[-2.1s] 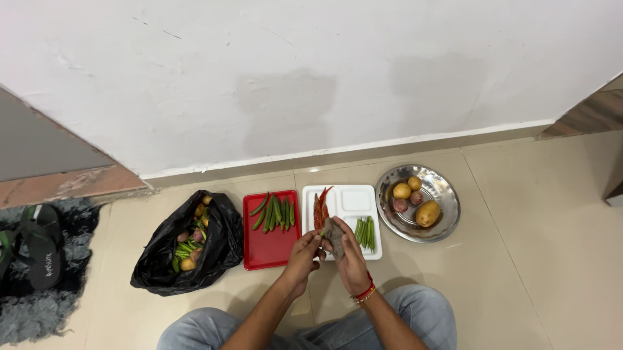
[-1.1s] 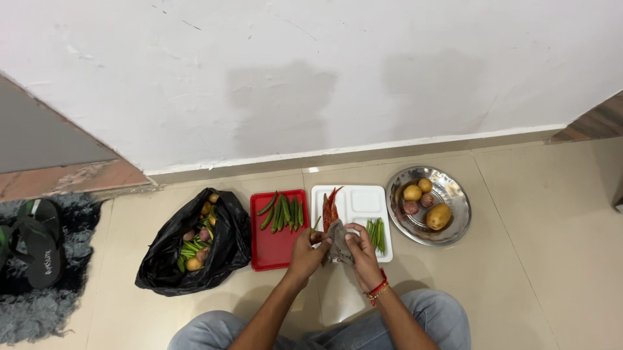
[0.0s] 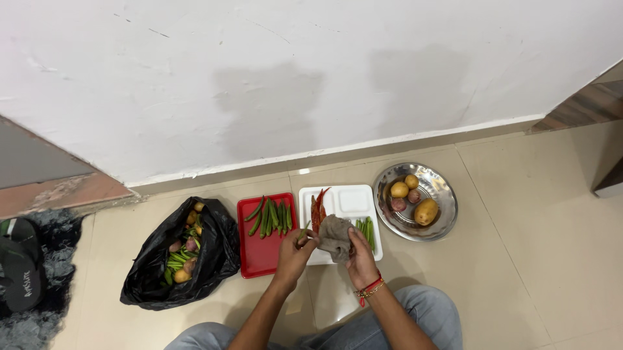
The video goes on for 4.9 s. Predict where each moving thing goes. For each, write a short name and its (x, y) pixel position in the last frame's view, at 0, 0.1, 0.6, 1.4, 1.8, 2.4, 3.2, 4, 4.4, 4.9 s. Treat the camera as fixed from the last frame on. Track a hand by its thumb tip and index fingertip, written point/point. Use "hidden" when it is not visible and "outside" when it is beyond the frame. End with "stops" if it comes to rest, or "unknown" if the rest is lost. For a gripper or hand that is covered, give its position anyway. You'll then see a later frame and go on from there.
grey cloth: (335, 236) (334, 239) (331, 241) (324, 233) (325, 237) (327, 240) (327, 252) (331, 231) (328, 242) (324, 246)
thin green chili: (306, 227) (305, 226) (306, 226) (300, 224) (300, 224) (289, 221) (300, 230) (261, 219) (281, 221) (305, 223)
left hand: (317, 241)/(316, 239) (320, 242)/(319, 240) (329, 250)/(316, 243) (323, 249)/(310, 238) (317, 246)/(309, 239) (303, 230)/(299, 232) (319, 237)/(309, 245) (284, 225)/(275, 228) (313, 239)/(307, 238) (318, 243)/(307, 243)
right hand: (351, 230)/(343, 227) (350, 230)/(342, 227) (351, 233)/(346, 232) (333, 249)/(332, 229) (338, 241)/(337, 232) (347, 236)/(345, 235) (337, 246)/(328, 237) (376, 231)/(372, 222) (343, 239)/(342, 231) (334, 249)/(339, 225)

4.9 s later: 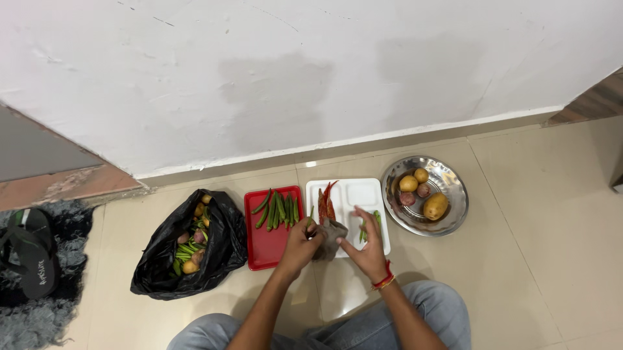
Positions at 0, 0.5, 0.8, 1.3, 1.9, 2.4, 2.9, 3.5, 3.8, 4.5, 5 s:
grey cloth: (329, 238) (335, 245) (330, 243) (337, 232) (339, 237) (336, 238) (347, 228) (332, 240) (340, 225) (329, 233) (325, 235)
thin green chili: (311, 215) hidden hidden hidden (327, 227) (305, 211) (317, 220) (331, 229) (308, 220) (315, 232) (316, 232)
left hand: (324, 234)/(312, 235) (323, 236)/(307, 227) (311, 220)/(296, 214) (340, 247)/(323, 210) (334, 244)/(319, 235) (329, 231)/(321, 223) (316, 227)/(318, 229) (323, 237)/(332, 237) (302, 232)/(311, 235) (315, 233)/(316, 224) (315, 237)/(320, 223)
right hand: (340, 241)/(344, 217) (348, 228)/(345, 221) (342, 236)/(338, 223) (344, 244)/(344, 214) (344, 241)/(344, 229) (343, 233)/(349, 228) (354, 229)/(355, 217) (336, 234)/(334, 222) (342, 232)/(341, 212) (332, 240)/(323, 223) (331, 240)/(322, 227)

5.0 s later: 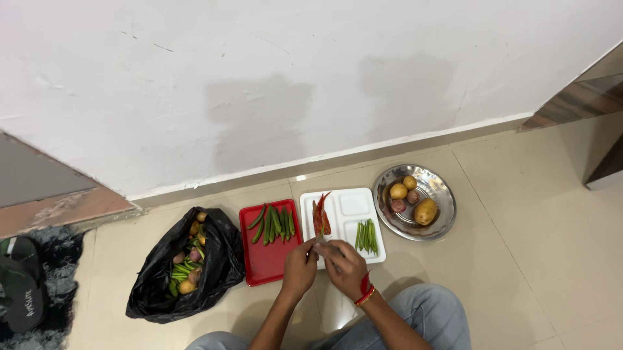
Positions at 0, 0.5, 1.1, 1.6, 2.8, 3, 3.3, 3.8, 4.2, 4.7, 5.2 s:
grey cloth: (324, 249) (328, 242) (332, 241) (326, 247) (328, 242) (326, 248) (341, 245) (336, 243) (327, 253) stops
thin green chili: (315, 247) (315, 247) (321, 243) hidden hidden hidden (320, 235) (311, 232) (306, 231) (299, 230) (316, 237)
left hand: (314, 251)/(318, 237) (311, 254)/(318, 236) (314, 246)/(320, 242) (317, 252)/(321, 242) (318, 247)/(324, 241) (317, 250)/(324, 241) (312, 246)/(316, 235) (304, 243)/(310, 246) (314, 247)/(312, 244) (314, 243)/(311, 241) (332, 253)/(317, 253)
right hand: (330, 254)/(321, 241) (332, 249)/(325, 239) (333, 250)/(325, 238) (328, 255)/(321, 243) (334, 249)/(325, 239) (330, 252)/(323, 241) (343, 239)/(345, 224) (343, 240)/(343, 233) (331, 251)/(329, 237) (340, 244)/(339, 228) (334, 247)/(331, 240)

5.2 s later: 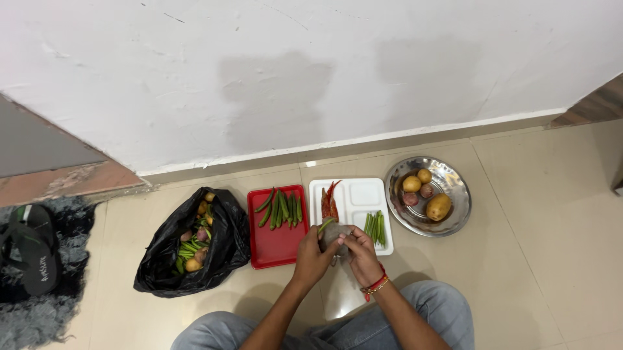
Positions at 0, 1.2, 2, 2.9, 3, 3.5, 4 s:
left hand: (341, 240)/(326, 239) (325, 238)/(333, 237) (323, 231)/(334, 230) (323, 231)/(333, 224) (317, 227)/(328, 221) (323, 236)/(329, 226) (327, 243)/(334, 233)
right hand: (342, 235)/(340, 228) (345, 239)/(335, 223) (345, 239)/(334, 223) (352, 236)/(344, 217) (351, 237)/(344, 218) (343, 241)/(333, 222) (350, 253)/(342, 234)

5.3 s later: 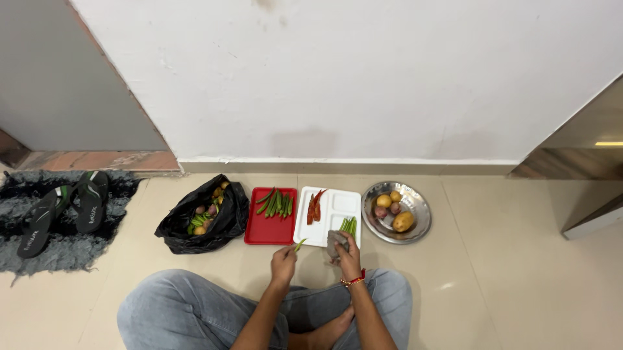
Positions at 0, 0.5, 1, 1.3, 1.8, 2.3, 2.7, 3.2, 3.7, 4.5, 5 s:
grey cloth: (336, 245) (313, 234) (316, 223) (314, 221) (303, 226) (315, 222) (316, 222) (306, 225) (316, 223) (304, 227) (318, 222)
thin green chili: (299, 245) (314, 229) (309, 224) (308, 225) (311, 222) (307, 226) (307, 224) (311, 222) (308, 229) stops
left hand: (293, 251)/(297, 247) (306, 234)/(314, 232) (302, 224)/(311, 220) (303, 225)/(311, 221) (298, 226)/(308, 221) (300, 225)/(310, 222) (299, 223)/(309, 222) (300, 226)/(309, 223) (302, 232)/(310, 223) (299, 229)/(310, 222) (300, 226)/(311, 222)
right hand: (335, 243)/(336, 230) (319, 240)/(316, 225) (317, 229)/(314, 214) (318, 229)/(312, 213) (312, 235)/(305, 217) (318, 231)/(312, 214) (318, 231)/(312, 213) (315, 233)/(308, 216) (320, 230)/(313, 212) (317, 235)/(305, 218) (322, 231)/(312, 215)

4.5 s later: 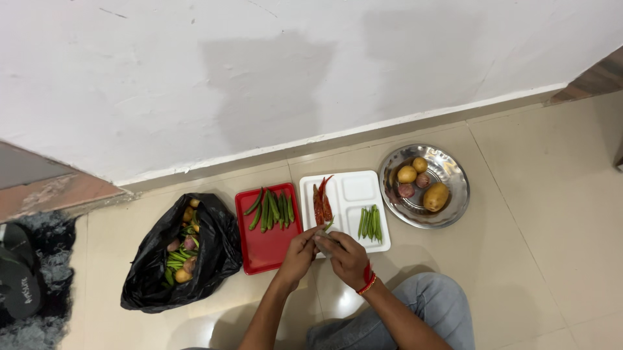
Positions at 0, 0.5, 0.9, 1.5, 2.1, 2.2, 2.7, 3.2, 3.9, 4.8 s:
grey cloth: (323, 240) (339, 229) (331, 233) (335, 230) (330, 233) (347, 219) (413, 203) (408, 199) (325, 237) (341, 236)
thin green chili: (326, 227) (325, 233) (321, 231) (323, 235) (324, 229) (329, 233) (357, 221) (366, 220) stops
small brown potato: (190, 265) (190, 265) (190, 265) (190, 265) (190, 265) (190, 265) (190, 265) (190, 265) hidden (286, 240)
left hand: (315, 241)/(326, 226) (317, 238)/(328, 227) (316, 239)/(326, 225) (316, 239)/(327, 227) (317, 239)/(327, 228) (317, 240)/(328, 229) (354, 228)/(350, 234) (294, 237)/(289, 234) (202, 243)/(192, 237) (289, 247)/(283, 227)
right hand: (341, 245)/(323, 230) (346, 238)/(331, 223) (343, 241)/(325, 227) (344, 239)/(329, 224) (344, 236)/(330, 223) (354, 225)/(343, 210) (410, 199)/(414, 186) (403, 199)/(406, 185) (324, 236)/(320, 221) (342, 237)/(339, 219)

